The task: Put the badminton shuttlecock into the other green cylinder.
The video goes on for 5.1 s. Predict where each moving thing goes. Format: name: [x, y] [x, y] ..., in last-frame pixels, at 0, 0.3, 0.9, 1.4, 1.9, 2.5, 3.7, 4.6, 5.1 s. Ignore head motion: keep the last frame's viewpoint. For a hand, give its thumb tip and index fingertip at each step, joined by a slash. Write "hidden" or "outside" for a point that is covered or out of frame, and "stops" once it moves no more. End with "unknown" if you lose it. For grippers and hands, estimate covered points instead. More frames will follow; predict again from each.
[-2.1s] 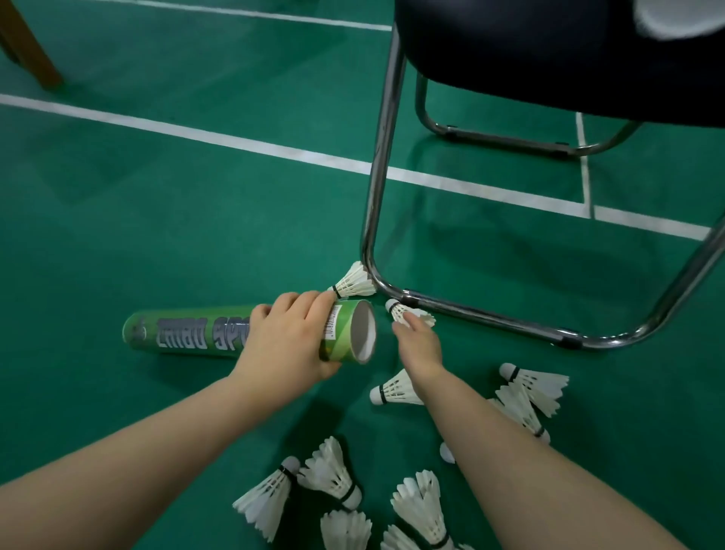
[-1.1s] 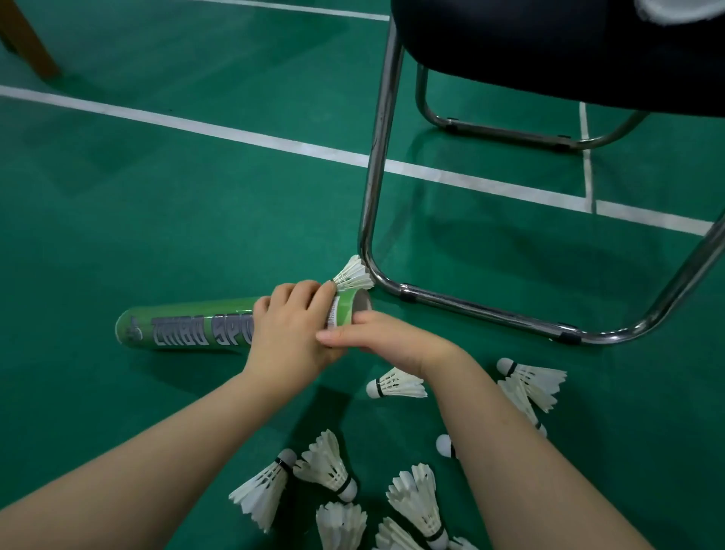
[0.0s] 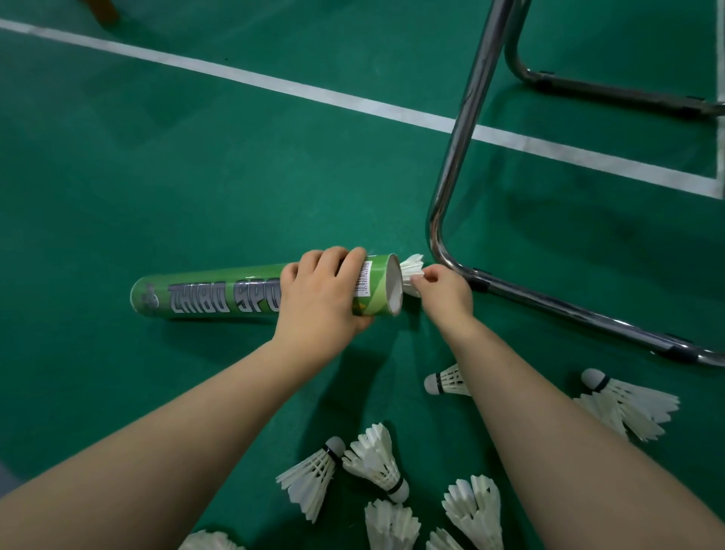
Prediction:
green shuttlecock tube with silver lettering: [265, 290] [259, 302] [347, 346] [322, 336] [316, 333] [371, 362] [449, 370] [425, 355] [425, 354]
white feather shuttlecock: [411, 274] [450, 289] hidden hidden hidden hidden hidden hidden hidden
white feather shuttlecock: [450, 382] [450, 382] [450, 382] [450, 382] [520, 354] [550, 372] hidden hidden hidden
white feather shuttlecock: [632, 400] [632, 400] [632, 400] [632, 400] [632, 400] [632, 400] [632, 396] [661, 329] [657, 325]
left hand: [368, 316]/[357, 255] [371, 330]/[362, 272] [457, 405]/[463, 335] [437, 381]/[432, 314] [432, 371]/[429, 305] [512, 395]/[506, 318] [604, 409]/[589, 313] [570, 376]/[552, 285] [575, 371]/[552, 283]
right hand: [413, 271]/[413, 275] [467, 286]/[476, 299] [441, 380]/[431, 363] [498, 354]/[504, 352] [544, 355]/[539, 373] [569, 368]/[545, 380] [648, 389]/[651, 395] [660, 310]/[661, 335] [657, 307]/[653, 320]

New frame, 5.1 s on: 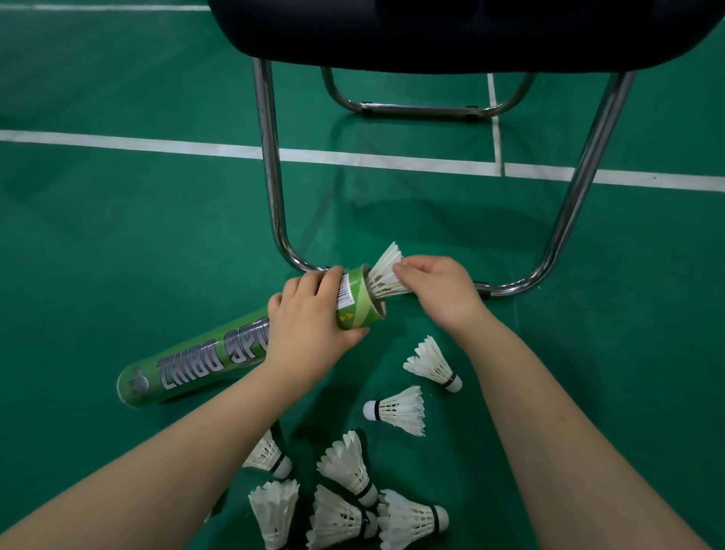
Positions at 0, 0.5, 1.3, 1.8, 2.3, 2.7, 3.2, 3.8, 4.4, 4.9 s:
green shuttlecock tube with silver lettering: [249, 340] [269, 344] [251, 354] [247, 352] [241, 351] [239, 351] [245, 363] [234, 381] [245, 389] [241, 388]
white feather shuttlecock: [433, 364] [433, 364] [433, 364] [419, 299] [370, 299] [369, 300] hidden hidden hidden hidden
white feather shuttlecock: [398, 409] [398, 409] [398, 409] [398, 409] [398, 409] [398, 409] [398, 409] [404, 391] [408, 357] hidden
left hand: [368, 323]/[341, 263] [387, 346]/[365, 278] [374, 346]/[353, 282] [371, 341]/[348, 278] [360, 334]/[339, 271] [358, 333]/[339, 273] [372, 361]/[355, 297] [365, 388]/[353, 323] [378, 399]/[369, 330] [370, 403]/[362, 331]
right hand: [393, 262]/[384, 271] [385, 351]/[383, 342] [403, 368]/[408, 321] [420, 292]/[433, 266] [351, 305]/[372, 279] [349, 324]/[359, 344] [401, 306]/[385, 328] [421, 386]/[416, 399] [413, 361]/[406, 380] [324, 392]/[324, 372]

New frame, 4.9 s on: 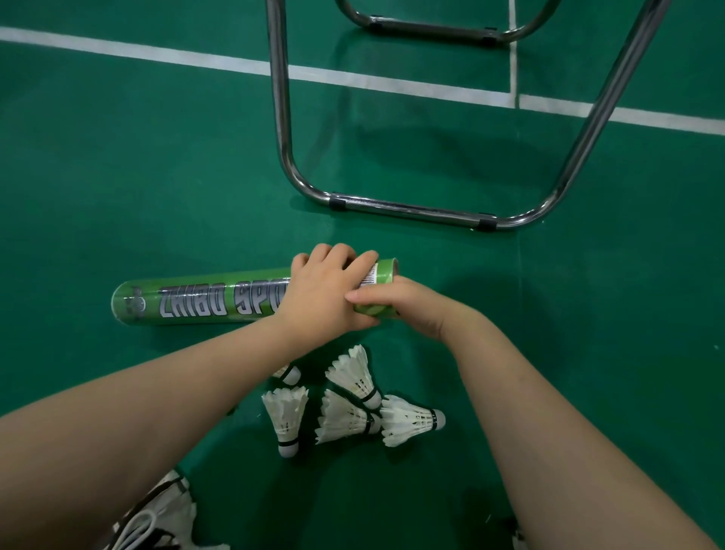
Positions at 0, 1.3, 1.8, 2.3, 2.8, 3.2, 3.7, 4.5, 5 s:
green shuttlecock tube with silver lettering: [255, 296] [178, 302] [173, 303] [148, 306] [83, 328] [82, 329] [116, 337] [87, 338] [31, 341]
white feather shuttlecock: [355, 375] [356, 288] hidden hidden hidden hidden hidden hidden hidden
white feather shuttlecock: [288, 373] [288, 373] [288, 373] [288, 373] [288, 373] [294, 352] [278, 282] hidden hidden
white feather shuttlecock: [214, 396] [214, 396] [214, 396] [214, 396] [214, 396] [214, 396] [214, 396] [214, 396] [195, 397]
left hand: [381, 315]/[374, 247] [299, 331]/[300, 268] [301, 321]/[296, 249] [279, 304]/[266, 231] [223, 323]/[210, 257] [223, 321]/[208, 256] [256, 328]/[243, 263] [228, 327]/[209, 255] [174, 313]/[141, 250]
right hand: [340, 297]/[335, 286] [373, 274]/[363, 295] [299, 268]/[283, 299] [291, 257]/[275, 272] [236, 359]/[259, 287] [271, 340]/[280, 329] [275, 260]/[274, 284] [192, 290]/[194, 297] [182, 415]/[204, 354]

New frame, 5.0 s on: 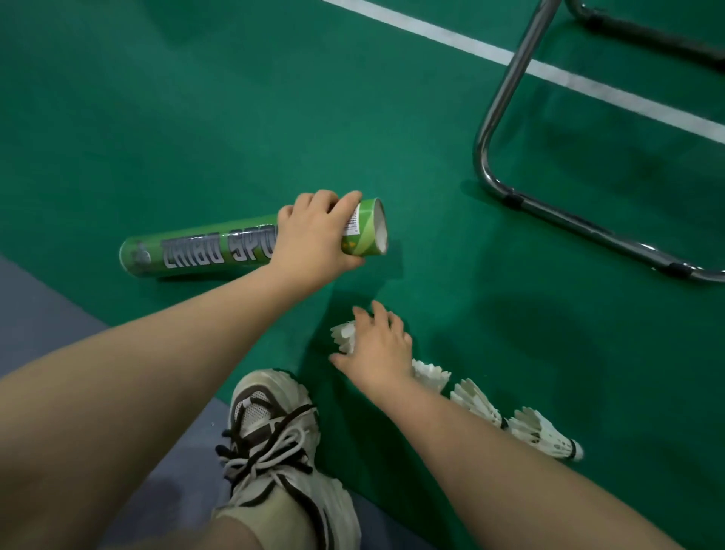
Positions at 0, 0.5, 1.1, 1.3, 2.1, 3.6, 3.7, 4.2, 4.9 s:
green shuttlecock tube with silver lettering: [254, 243] [254, 244] [328, 257] [330, 258] [334, 277] [342, 292] [343, 291] [352, 299] [338, 297]
white feather shuttlecock: [346, 337] [452, 252] [465, 254] [476, 253] hidden hidden hidden hidden hidden
left hand: [364, 256]/[355, 191] [366, 258]/[358, 196] [443, 283]/[443, 213] [447, 282]/[448, 213] [445, 312]/[455, 250] [459, 332]/[468, 258] [459, 329]/[467, 257] [455, 357]/[466, 287] [448, 348]/[457, 274]
right hand: [333, 349]/[358, 301] [449, 250]/[448, 246] [479, 236]/[494, 247] [486, 250]/[467, 256] [448, 318]/[461, 290] [467, 311]/[460, 295] [461, 320]/[454, 292] [452, 343]/[451, 325] [444, 425]/[459, 358]

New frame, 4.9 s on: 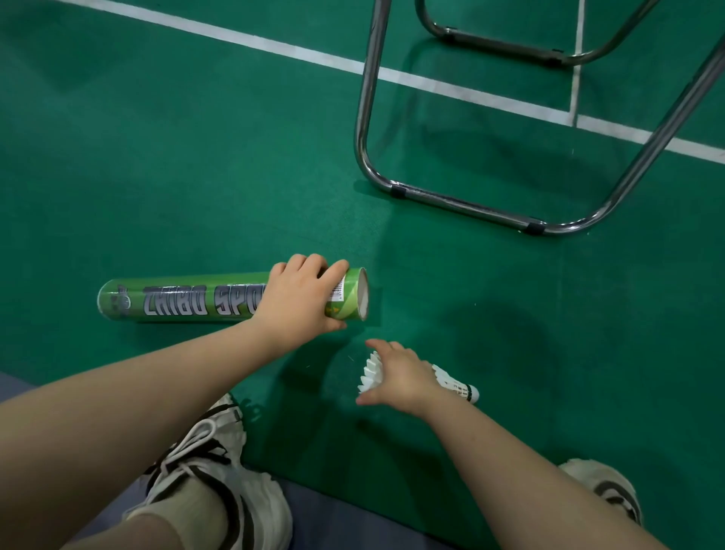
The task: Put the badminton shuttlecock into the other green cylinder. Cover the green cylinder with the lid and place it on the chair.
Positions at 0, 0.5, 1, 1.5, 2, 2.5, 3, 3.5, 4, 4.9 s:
green shuttlecock tube with silver lettering: [233, 297] [241, 297] [268, 297] [282, 298] [300, 296] [300, 302] [301, 301] [305, 298] [314, 299] [372, 211]
white feather shuttlecock: [375, 375] [421, 290] [402, 286] hidden hidden hidden hidden hidden hidden hidden
white feather shuttlecock: [452, 386] [452, 386] [452, 386] [452, 386] [452, 386] [438, 385] [490, 281] [461, 290] hidden hidden
left hand: [345, 326]/[342, 259] [357, 322]/[353, 258] [382, 316]/[376, 254] [395, 320]/[391, 253] [412, 319]/[409, 250] [410, 331]/[410, 262] [414, 327]/[411, 260] [414, 323]/[412, 256] [412, 332]/[410, 269] [457, 135]/[436, 70]
right hand: [357, 397]/[369, 336] [408, 289]/[442, 272] [403, 272]/[400, 268] [404, 271]/[385, 287] [448, 287]/[439, 296] [409, 410]/[426, 345] [471, 275]/[487, 256] [439, 273]/[440, 253] [414, 298]/[413, 319] [460, 81]/[436, 101]

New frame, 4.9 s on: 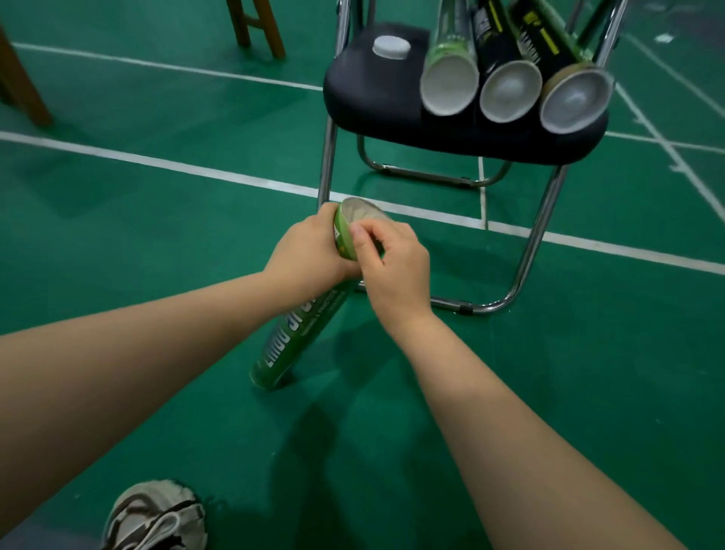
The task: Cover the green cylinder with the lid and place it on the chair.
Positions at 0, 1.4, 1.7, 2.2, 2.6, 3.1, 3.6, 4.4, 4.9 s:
green shuttlecock tube with silver lettering: [314, 306] [327, 153] [316, 154] [313, 150] [316, 145] [308, 157] [315, 211] [312, 251] [315, 249]
white round lid: [391, 46] [391, 46] [391, 46] [391, 46] [393, 48] [345, 1] [337, 88] [321, 174] [329, 181]
left hand: [366, 255]/[350, 217] [367, 57]/[317, 45] [352, 74]/[306, 66] [349, 68]/[308, 65] [352, 67]/[309, 63] [337, 91]/[295, 79] [342, 157]/[301, 124] [346, 216]/[309, 173] [345, 186]/[324, 169]
right hand: [357, 228]/[348, 237] outside [353, 37]/[358, 5] [361, 55]/[385, 23] [360, 53]/[372, 52] outside [351, 60]/[338, 45] [334, 149]/[327, 149] [347, 158]/[338, 160]

